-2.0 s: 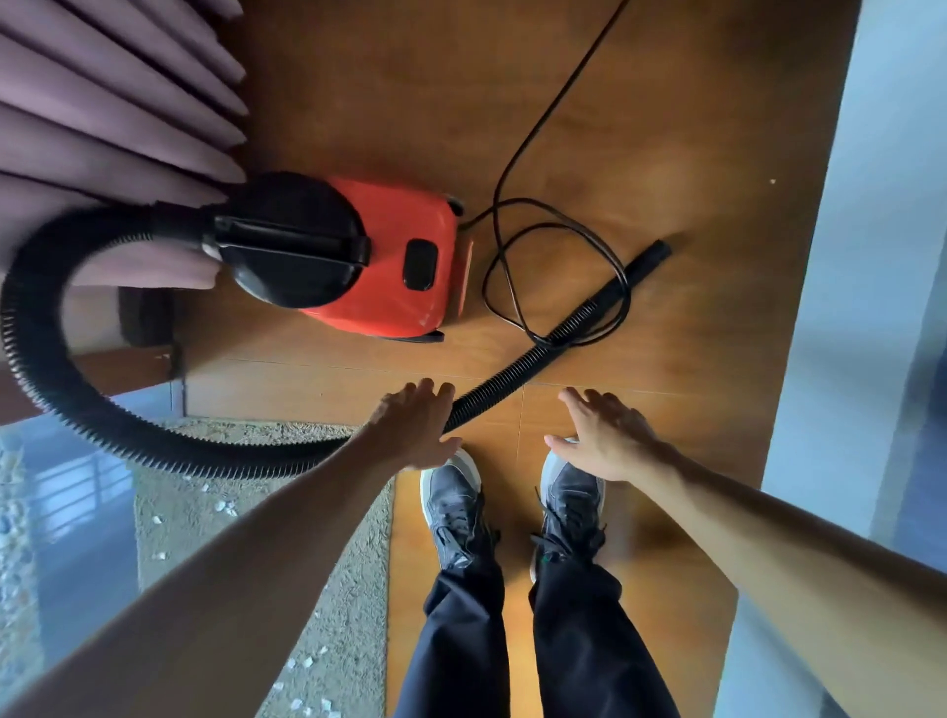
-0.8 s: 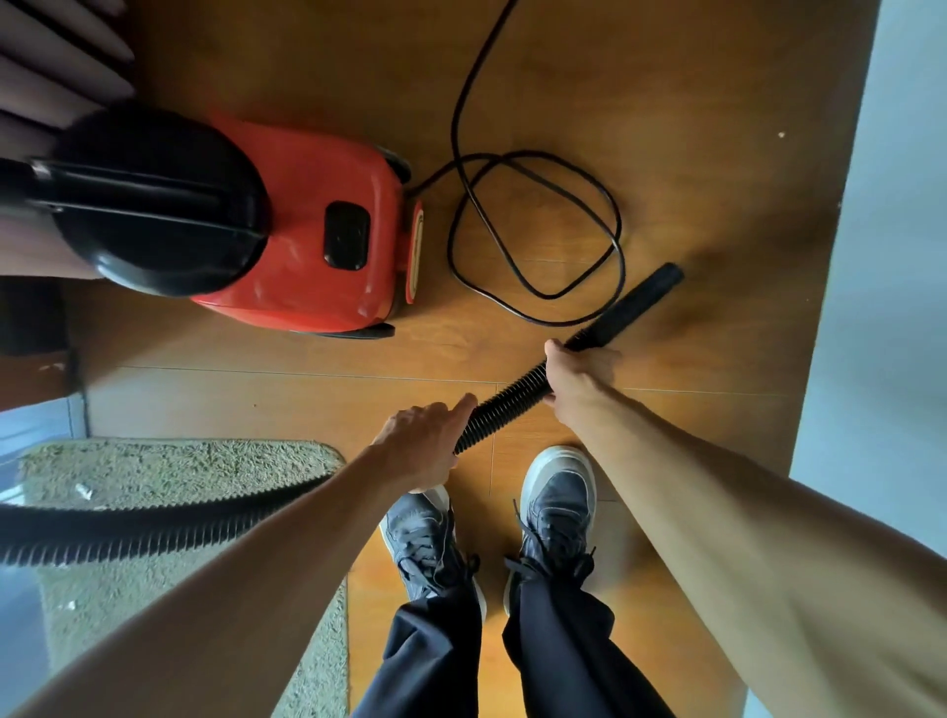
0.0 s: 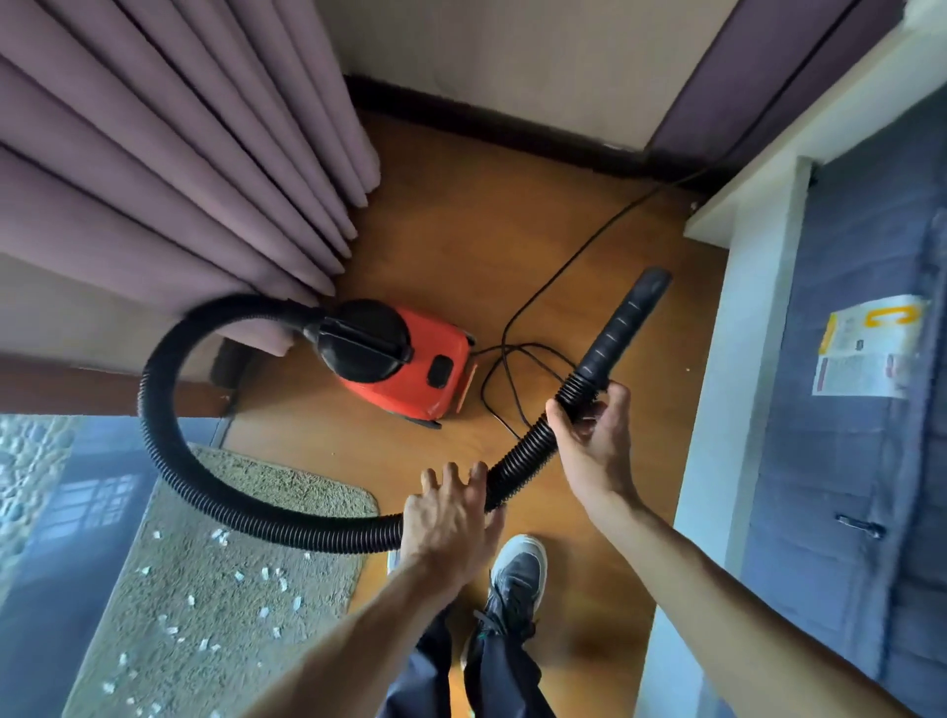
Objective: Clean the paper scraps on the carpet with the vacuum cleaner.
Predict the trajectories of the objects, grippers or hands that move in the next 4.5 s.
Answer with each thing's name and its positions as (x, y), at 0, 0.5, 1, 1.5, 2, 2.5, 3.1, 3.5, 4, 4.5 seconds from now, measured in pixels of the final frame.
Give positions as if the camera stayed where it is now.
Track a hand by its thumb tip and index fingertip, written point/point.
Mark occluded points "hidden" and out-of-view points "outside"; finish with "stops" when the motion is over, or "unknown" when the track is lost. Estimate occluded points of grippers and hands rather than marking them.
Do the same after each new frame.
black vacuum cleaner hose: (518, 465) (430, 433) (279, 471) (133, 552) (131, 607) (245, 586) (303, 584) (298, 579) (314, 559) (318, 552)
left hand: (506, 495)/(476, 456) (457, 484)/(428, 460) (334, 521)/(324, 478) (213, 562)/(202, 542) (176, 602)/(138, 600) (272, 578)/(206, 597) (315, 573)/(260, 583) (316, 560)/(270, 567) (329, 543)/(282, 548) (339, 535)/(293, 539)
right hand: (547, 401)/(584, 383) (439, 394)/(432, 307) (236, 438)/(191, 351) (64, 557)/(19, 498) (89, 609)/(53, 585) (209, 588)/(191, 574) (267, 586)/(255, 574) (297, 536)/(310, 518) (397, 410)/(440, 370) (399, 401)/(439, 372)

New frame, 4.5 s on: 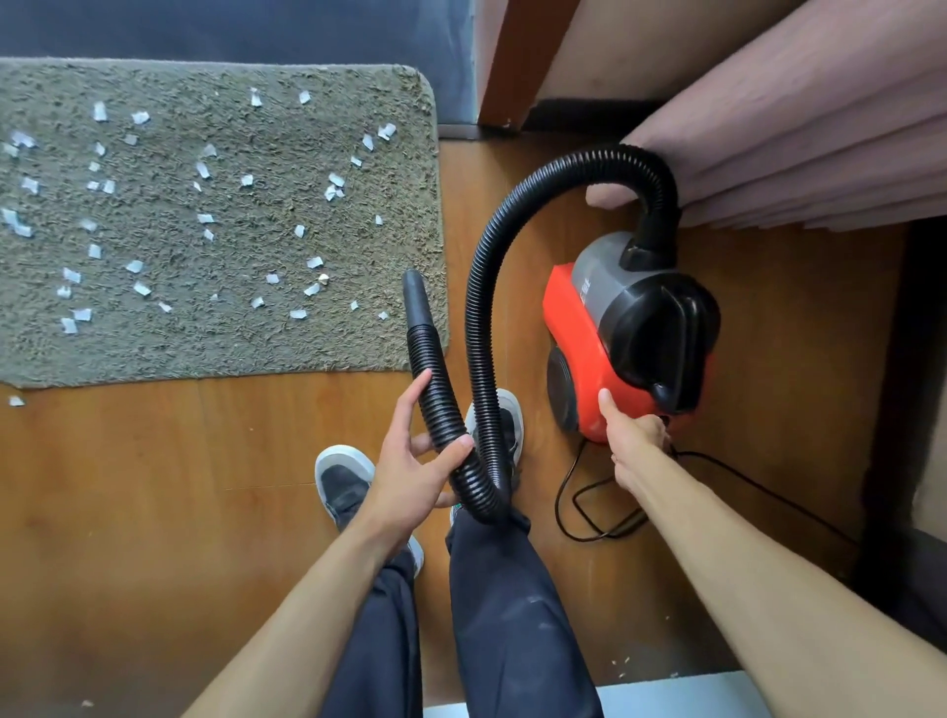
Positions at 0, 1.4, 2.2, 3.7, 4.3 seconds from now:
black vacuum cleaner hose: (445, 422) (380, 444) (380, 431) (311, 429) (303, 417)
left hand: (473, 438)/(437, 368) (397, 471)/(356, 409) (388, 450)/(354, 397) (315, 440)/(271, 397) (302, 424)/(258, 384)
right hand: (605, 393)/(644, 419) (353, 392)/(355, 355) (356, 389)/(360, 353) (271, 386)/(265, 350) (261, 371)/(257, 335)

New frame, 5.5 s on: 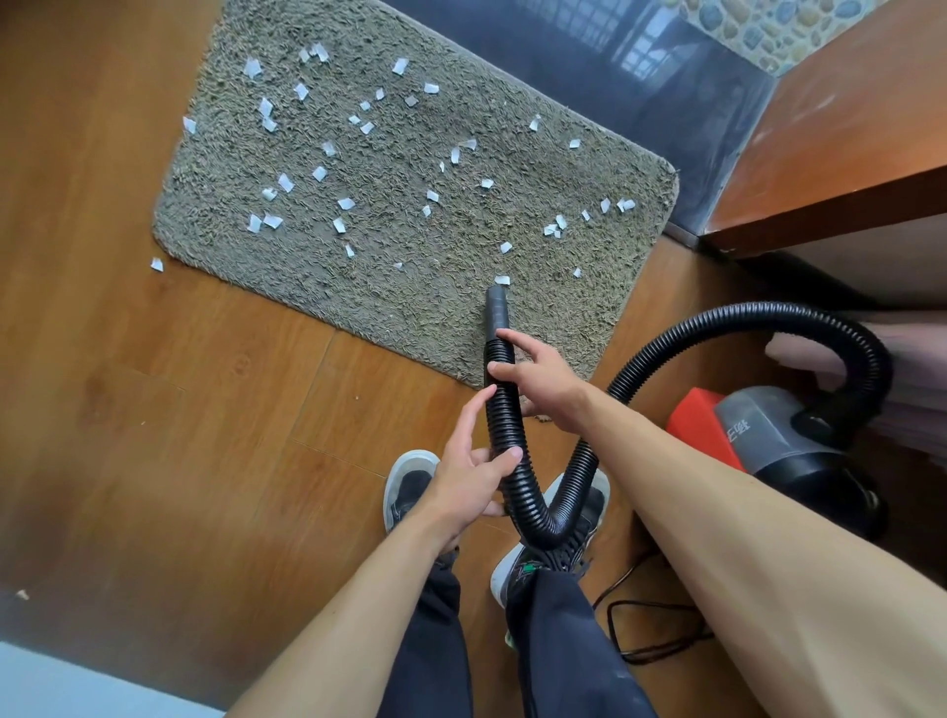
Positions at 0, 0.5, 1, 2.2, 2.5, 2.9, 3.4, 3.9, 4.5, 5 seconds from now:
black vacuum cleaner hose: (506, 432) (492, 421) (501, 411) (523, 375) (543, 374) (570, 381) (550, 350) (550, 336) (533, 326) (550, 328)
left hand: (521, 448)/(499, 385) (501, 444)/(486, 378) (512, 428)/(496, 364) (535, 382)/(521, 320) (557, 381)/(549, 316) (588, 389)/(590, 322) (570, 352)/(563, 289) (567, 338)/(562, 276) (549, 326)/(548, 264) (566, 329)/(567, 266)
right hand: (491, 368)/(495, 329) (478, 362)/(489, 328) (487, 351)/(496, 317) (514, 312)/(520, 277) (540, 313)/(546, 282) (571, 325)/(579, 298) (542, 288)/(547, 259) (546, 278)/(550, 251) (536, 268)/(544, 242) (552, 271)/(560, 244)

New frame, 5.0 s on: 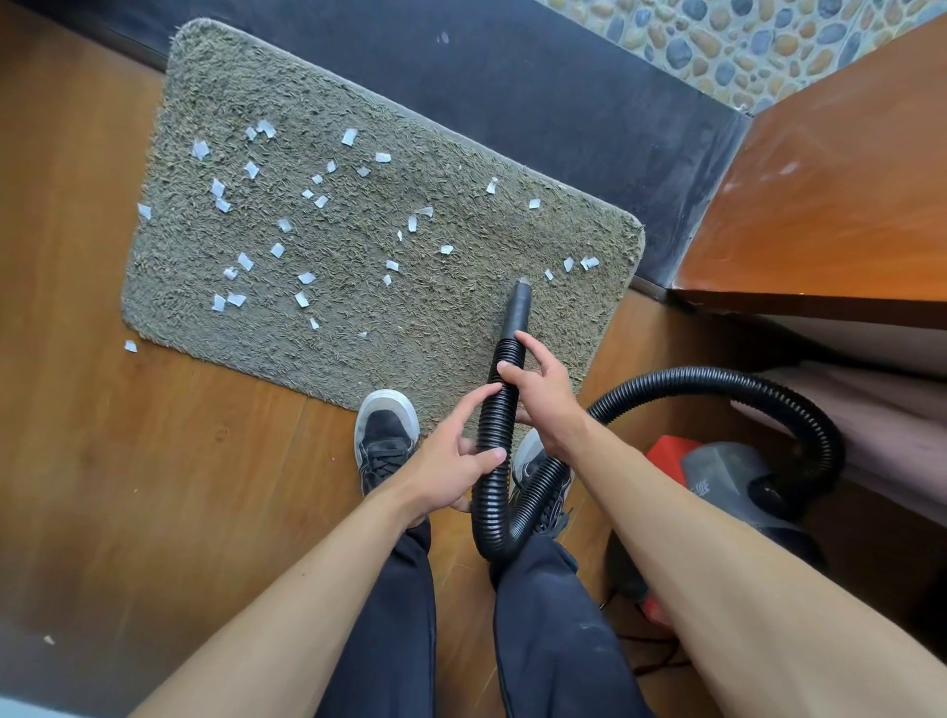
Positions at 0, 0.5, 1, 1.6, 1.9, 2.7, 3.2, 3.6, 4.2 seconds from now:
black vacuum cleaner hose: (496, 434) (489, 418) (527, 415) (521, 405) (540, 403) (531, 394) (553, 398) (526, 361) (486, 347)
left hand: (505, 448)/(507, 380) (499, 430)/(502, 363) (537, 429)/(546, 362) (532, 418)/(542, 352) (552, 416)/(565, 351) (542, 404)/(557, 341) (566, 408)/(584, 348) (538, 370)/(549, 306) (494, 358)/(491, 293)
right hand: (501, 366)/(512, 331) (495, 349)/(508, 313) (533, 350)/(551, 317) (531, 338)/(550, 307) (552, 337)/(569, 306) (545, 327)/(565, 296) (569, 335)/(591, 306) (538, 294)/(557, 261) (487, 279)/(508, 243)

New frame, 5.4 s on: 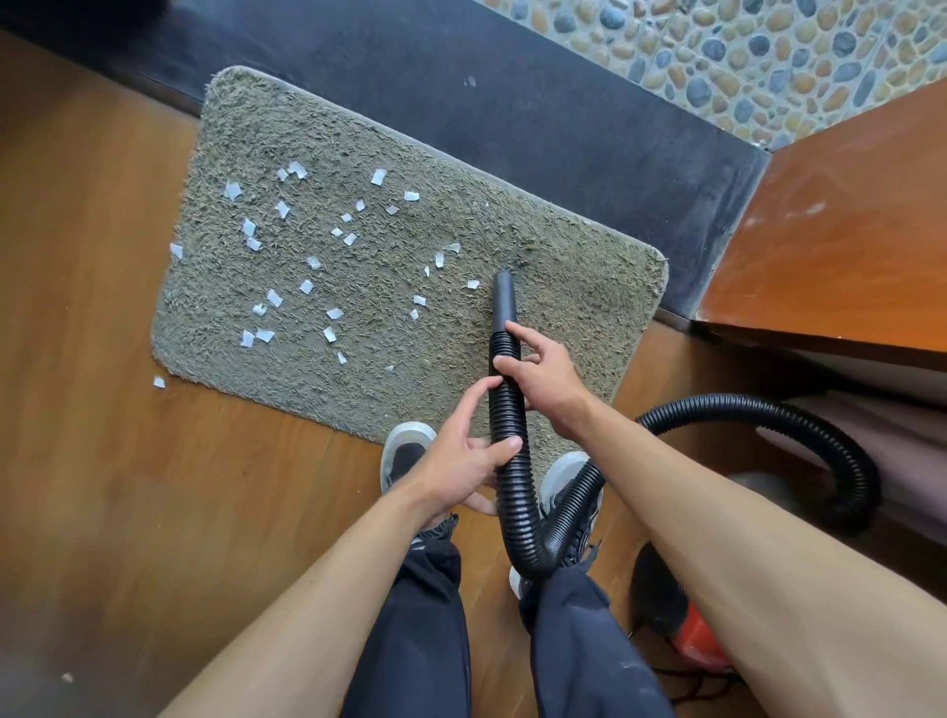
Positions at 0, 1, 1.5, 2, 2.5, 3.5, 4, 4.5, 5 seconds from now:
black vacuum cleaner hose: (509, 426) (448, 448) (448, 466) (442, 457) (454, 449) (452, 461) (444, 427) (446, 424) (462, 414)
left hand: (521, 441)/(503, 378) (455, 463)/(431, 404) (454, 487)/(431, 425) (447, 475)/(422, 416) (458, 463)/(436, 401) (455, 478)/(432, 414) (447, 441)/(427, 380) (450, 438)/(429, 377) (465, 427)/(447, 364)
right hand: (497, 362)/(504, 324) (424, 388)/(424, 345) (429, 408)/(427, 365) (417, 397)/(417, 353) (434, 385)/(435, 342) (428, 399)/(428, 355) (425, 365)/(423, 324) (423, 362)/(422, 320) (441, 352)/(441, 311)

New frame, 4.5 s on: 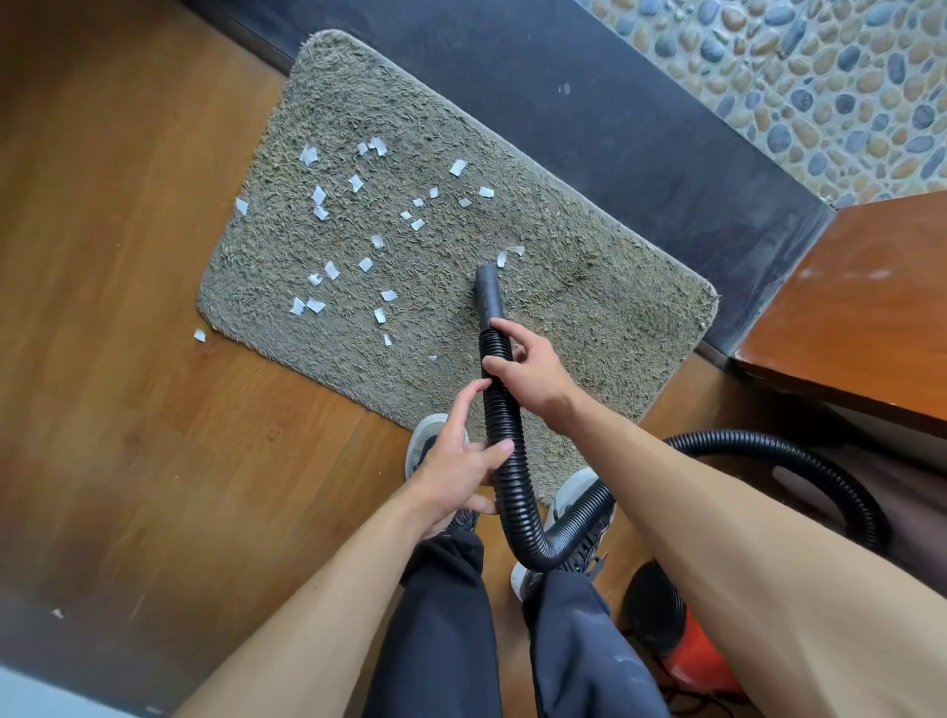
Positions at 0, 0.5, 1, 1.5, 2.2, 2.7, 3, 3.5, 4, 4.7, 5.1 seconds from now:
black vacuum cleaner hose: (505, 426) (521, 419) (530, 402) (514, 445) (506, 502) (503, 498) (463, 509) (447, 504) (408, 511) (389, 480) (395, 465)
left hand: (513, 443)/(499, 379) (530, 434)/(519, 370) (540, 419)/(530, 354) (524, 464)/(505, 399) (515, 528)/(488, 460) (514, 521)/(485, 459) (471, 536)/(444, 476) (453, 538)/(428, 471) (415, 537)/(383, 477) (392, 503)/(360, 441) (395, 489)/(370, 423)
right hand: (486, 362)/(488, 319) (506, 354)/(508, 313) (518, 338)/(523, 298) (494, 381)/(491, 340) (477, 437)/(468, 391) (474, 436)/(465, 394) (438, 450)/(429, 412) (429, 444)/(426, 404) (383, 449)/(378, 406) (368, 415)/(365, 372) (372, 399)/(375, 355)

